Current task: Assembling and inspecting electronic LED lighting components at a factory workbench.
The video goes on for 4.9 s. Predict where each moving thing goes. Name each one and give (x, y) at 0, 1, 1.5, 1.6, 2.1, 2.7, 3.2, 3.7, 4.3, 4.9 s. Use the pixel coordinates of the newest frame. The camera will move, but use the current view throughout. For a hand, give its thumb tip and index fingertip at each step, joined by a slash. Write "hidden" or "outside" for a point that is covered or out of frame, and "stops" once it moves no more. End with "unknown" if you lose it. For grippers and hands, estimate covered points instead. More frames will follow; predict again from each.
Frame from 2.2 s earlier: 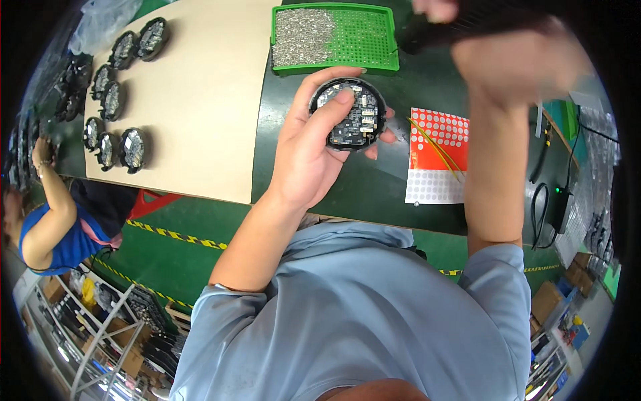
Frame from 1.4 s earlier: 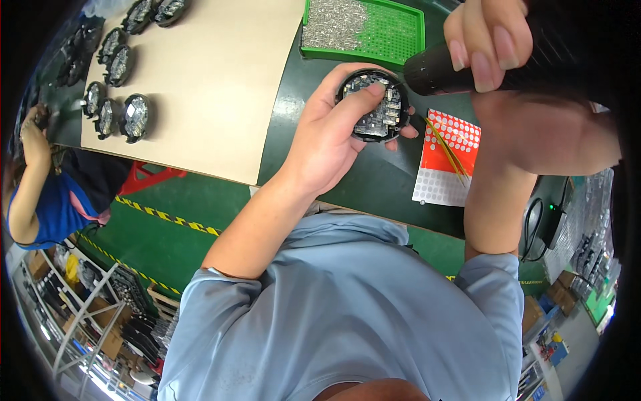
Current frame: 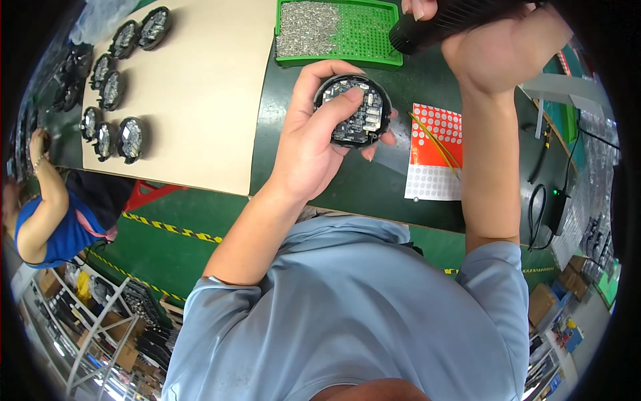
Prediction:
round black housing with circuit board: (353, 110) (354, 104) (349, 105) (350, 105) (352, 103) (364, 117) (355, 230) (379, 237) (328, 119) (331, 120)
black electric screwdriver: (466, 15) (513, 81) (484, 88) (478, 89) (446, 98) (561, 72) (466, 26) stops
yellow tweezers: (435, 142) (435, 142) (435, 142) (435, 142) (435, 142) (435, 142) (435, 142) (437, 122) (495, 112) (532, 160)
red and white dot sticker sheet: (436, 153) (436, 153) (436, 153) (436, 153) (436, 153) (436, 153) (436, 153) (436, 153) (436, 150) (444, 179)
left hand: (354, 90)/(359, 70) (347, 86)/(357, 58) (360, 84)/(366, 59) (361, 84)/(367, 59) (360, 77)/(369, 57) (364, 93)/(369, 72) (367, 203)/(374, 150) (372, 203)/(369, 167) (328, 135)/(342, 108) (438, 162)/(440, 115)

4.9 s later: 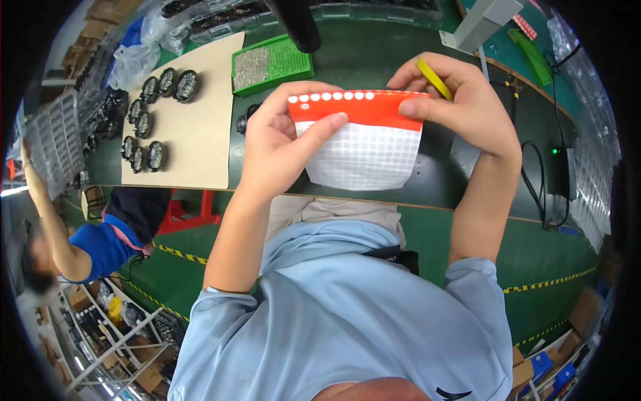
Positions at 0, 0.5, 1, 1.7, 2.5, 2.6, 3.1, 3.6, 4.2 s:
yellow tweezers: (436, 80) (436, 98) (452, 105) (460, 92) (454, 59) (461, 50) (400, 61) (422, 73) (373, 86)
red and white dot sticker sheet: (359, 136) (342, 147) (342, 143) (358, 124) (362, 132) (375, 130) (381, 130) (375, 130) (375, 130)
left hand: (341, 122)/(329, 87) (335, 132)/(323, 107) (332, 131)/(319, 104) (330, 111)/(323, 88) (343, 99)/(327, 73) (361, 100)/(344, 70) (365, 103)/(369, 90) (321, 92)/(322, 118) (322, 97)/(309, 122)
right hand: (403, 109)/(400, 91) (394, 110)/(393, 98) (407, 111)/(408, 98) (406, 96)/(412, 82) (417, 61)/(418, 56) (427, 47)/(428, 47) (373, 81)/(369, 76) (443, 51)/(397, 75) (368, 96)/(350, 94)

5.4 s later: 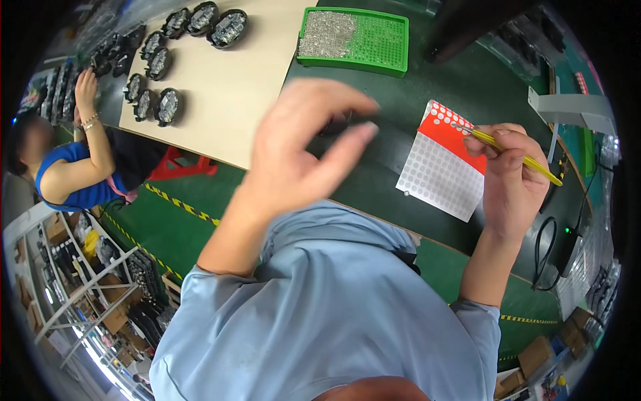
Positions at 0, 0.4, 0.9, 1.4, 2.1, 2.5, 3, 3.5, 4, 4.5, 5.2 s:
round black housing with circuit board: (335, 125) (370, 122) (401, 133) (401, 137) (402, 135) (402, 135) (398, 151) (355, 116) outside hidden hidden
yellow tweezers: (511, 153) (497, 156) (485, 144) (478, 141) (475, 140) (498, 144) (512, 135) (516, 130) (497, 136) (495, 134) (494, 143)
left hand: (357, 130)/(363, 103) (368, 127)/(378, 84) (400, 115)/(423, 117) (405, 121)/(424, 118) (412, 121)/(424, 114) (408, 118)/(426, 115) (399, 145)/(416, 104) (376, 126)/(346, 32) outside unknown
right hand: (513, 156)/(491, 134) (484, 147)/(467, 127) (459, 130)/(450, 117) (456, 129)/(446, 118) (458, 130)/(447, 115) (507, 136)/(476, 122) (528, 123)/(490, 122) (503, 123)/(473, 130) (481, 130)/(460, 143) (477, 125)/(461, 140) (473, 130)/(465, 141)

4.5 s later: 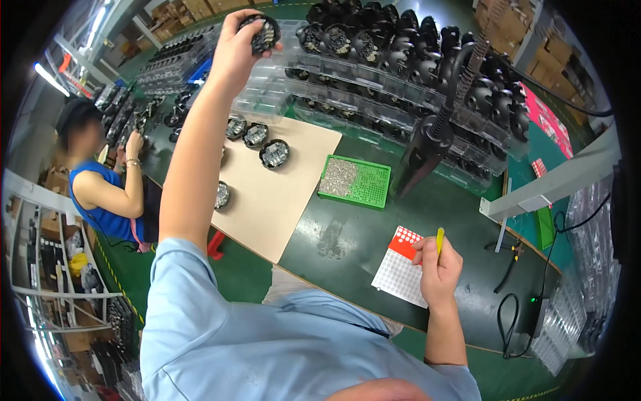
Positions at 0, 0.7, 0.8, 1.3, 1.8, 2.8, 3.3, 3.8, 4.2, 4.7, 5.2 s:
round black housing with circuit board: (220, 195) (220, 195) (220, 195) (220, 195) (220, 199) (349, 246) (353, 241) (351, 244) (346, 245) (334, 268) (333, 245)
black electric screwdriver: (425, 150) (425, 150) (425, 150) (425, 150) (425, 150) (425, 150) (425, 150) (425, 150) (425, 150) (425, 150) (406, 164)
yellow tweezers: (440, 244) (440, 251) (441, 252) (415, 244) (415, 235) (399, 244) stops
left hand: (262, 22)/(262, 16) (316, 11)/(310, 16) (303, 11)/(299, 18) (213, 140)/(208, 126) (230, 214)/(226, 191) (332, 234)/(341, 208) (353, 228)/(369, 230) (353, 234)/(371, 228) (351, 236)/(363, 228) (337, 265)/(355, 245) (339, 234)/(347, 222)
right hand: (428, 240)/(419, 252) (425, 243)/(421, 252) (426, 244)/(422, 251) (400, 246)/(405, 238) (409, 243)/(412, 234) (369, 236)/(361, 222) (371, 234)/(374, 224) (368, 236)/(372, 232) (367, 235)/(368, 227) (424, 201)/(458, 191) (446, 123)/(419, 112)

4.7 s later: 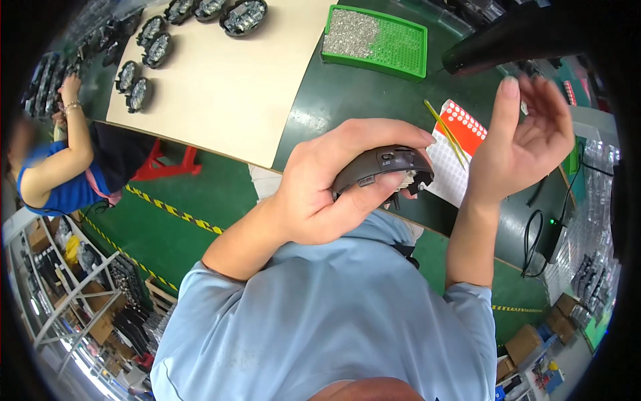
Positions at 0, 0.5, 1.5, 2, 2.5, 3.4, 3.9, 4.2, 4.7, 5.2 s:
round black housing with circuit board: (383, 174) (364, 132) (381, 107) (384, 107) (387, 105) (385, 112) (379, 110) (377, 107) (370, 100) (375, 99)
black electric screwdriver: (516, 35) (504, 20) (461, 20) (500, 31) (473, 46) (492, 34) (480, 16) (472, 19) (493, 21) (491, 34)
left hand: (382, 167)/(410, 131) (369, 112)/(378, 94) (384, 88)/(395, 75) (388, 89)/(404, 80) (390, 87)/(403, 78) (392, 96)/(404, 83) (384, 93)/(388, 79) (380, 90)/(387, 78) (370, 81)/(380, 70) (375, 80)/(388, 71)

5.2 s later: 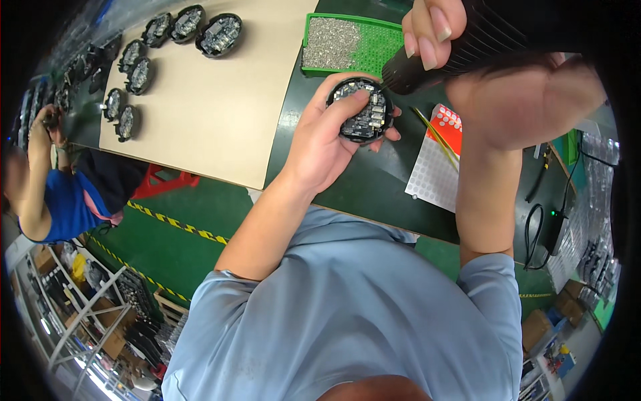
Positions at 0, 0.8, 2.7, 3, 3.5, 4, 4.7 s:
round black housing with circuit board: (361, 110) (363, 110) (365, 114) (368, 114) (374, 124) (367, 122) (363, 115)
black electric screwdriver: (481, 40) (464, 46) (454, 27) (504, 46) (481, 60) (472, 67) (446, 66)
left hand: (358, 92)/(372, 78) (359, 91)/(372, 79) (369, 96)/(371, 80) (362, 85)/(375, 74) (368, 96)/(381, 93) (354, 86)/(376, 88) (346, 85)/(373, 72)

